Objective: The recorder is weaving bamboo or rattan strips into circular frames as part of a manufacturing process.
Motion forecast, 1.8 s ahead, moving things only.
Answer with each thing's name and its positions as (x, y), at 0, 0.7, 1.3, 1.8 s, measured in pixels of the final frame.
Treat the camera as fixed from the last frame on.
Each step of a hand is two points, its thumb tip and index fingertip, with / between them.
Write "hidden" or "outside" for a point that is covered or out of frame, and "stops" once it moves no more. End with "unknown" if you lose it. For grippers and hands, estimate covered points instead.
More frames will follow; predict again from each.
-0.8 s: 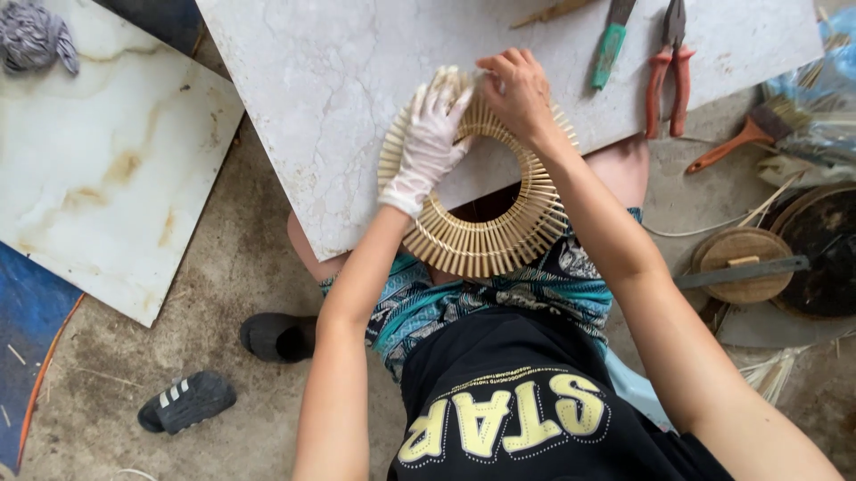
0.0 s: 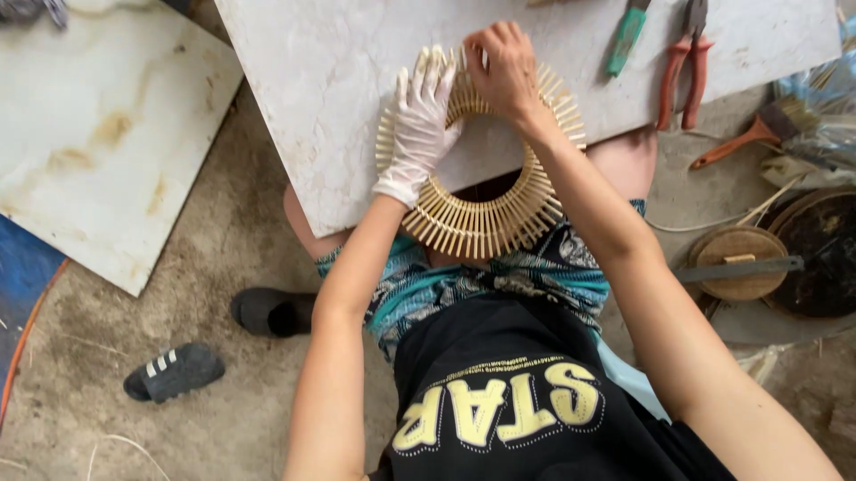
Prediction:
right hand: (470, 47)/(471, 42) (488, 43)/(490, 43) (459, 48)/(461, 46) (459, 53)/(460, 50)

